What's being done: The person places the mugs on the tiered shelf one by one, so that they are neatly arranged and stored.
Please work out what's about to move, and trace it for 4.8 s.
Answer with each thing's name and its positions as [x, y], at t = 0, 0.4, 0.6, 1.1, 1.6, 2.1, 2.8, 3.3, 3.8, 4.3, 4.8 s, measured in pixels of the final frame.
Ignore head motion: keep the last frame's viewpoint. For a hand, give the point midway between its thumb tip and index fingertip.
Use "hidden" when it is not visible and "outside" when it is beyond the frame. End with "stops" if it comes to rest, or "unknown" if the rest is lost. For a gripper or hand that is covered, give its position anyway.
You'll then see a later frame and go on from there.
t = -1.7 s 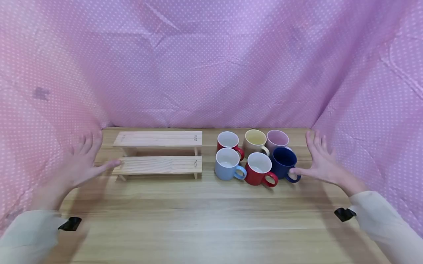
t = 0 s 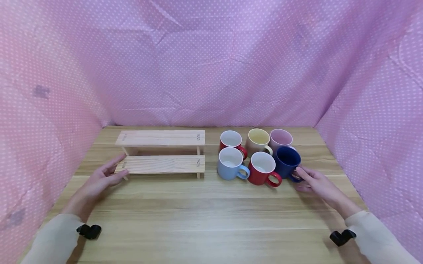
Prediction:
dark blue mug: [287, 162] [287, 162] [287, 162] [287, 161] [287, 162] [293, 158] [289, 138] [239, 130] [183, 123] [151, 125] [132, 127]
right hand: [297, 169] [297, 172] [298, 172] [296, 173] [296, 173] [306, 170] [305, 152] [252, 141] [194, 132] [156, 132] [136, 134]

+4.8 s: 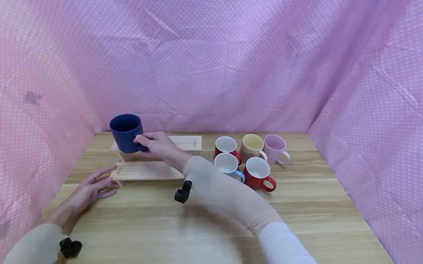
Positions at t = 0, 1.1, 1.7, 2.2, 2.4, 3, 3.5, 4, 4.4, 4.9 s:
right hand: [131, 140] [129, 140] [131, 140] [140, 142] [152, 139] [209, 139] [269, 149] [274, 173] [268, 179] [270, 182]

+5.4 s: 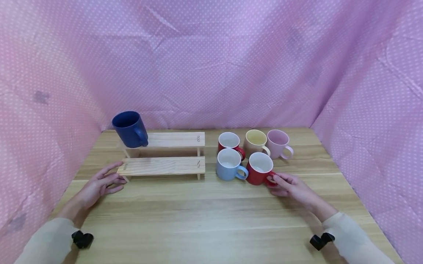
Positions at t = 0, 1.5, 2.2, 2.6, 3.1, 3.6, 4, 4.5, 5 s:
red mug with white inside: [260, 169] [259, 169] [260, 155] [255, 150] [231, 140] [202, 130] [185, 129] [171, 128] [163, 128]
right hand: [272, 179] [270, 178] [276, 166] [270, 160] [245, 149] [214, 138] [195, 135] [179, 133] [170, 133]

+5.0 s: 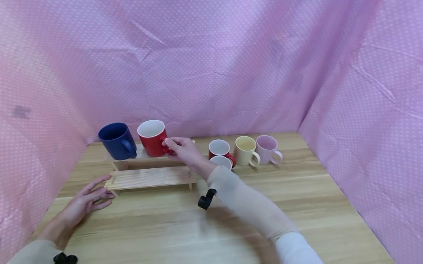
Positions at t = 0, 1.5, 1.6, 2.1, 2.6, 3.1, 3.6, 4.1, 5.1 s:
right hand: [160, 142] [158, 142] [159, 142] [163, 140] [180, 134] [222, 150] [231, 170] [233, 172] [228, 178]

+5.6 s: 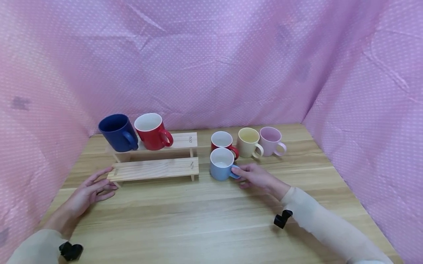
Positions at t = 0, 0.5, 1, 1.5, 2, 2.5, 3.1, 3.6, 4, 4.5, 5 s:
light blue mug: [221, 164] [222, 164] [221, 164] [222, 165] [221, 159] [220, 153] [204, 133] [195, 127] [190, 125] [184, 127] [183, 130]
right hand: [231, 174] [230, 175] [230, 173] [231, 173] [231, 168] [231, 164] [214, 145] [204, 135] [198, 132] [193, 132] [192, 133]

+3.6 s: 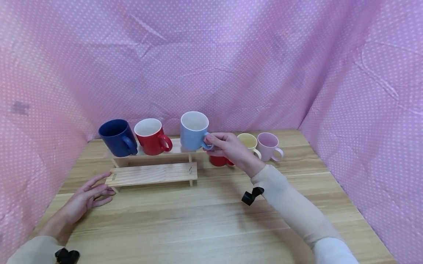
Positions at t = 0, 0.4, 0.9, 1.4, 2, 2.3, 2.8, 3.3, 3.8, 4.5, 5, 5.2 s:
light blue mug: [194, 131] [189, 130] [183, 131] [182, 134] stops
right hand: [203, 139] [197, 136] [192, 137] [190, 138] [191, 138] [194, 134] [197, 133] [217, 133] [250, 131] [280, 142] [277, 152] [276, 153]

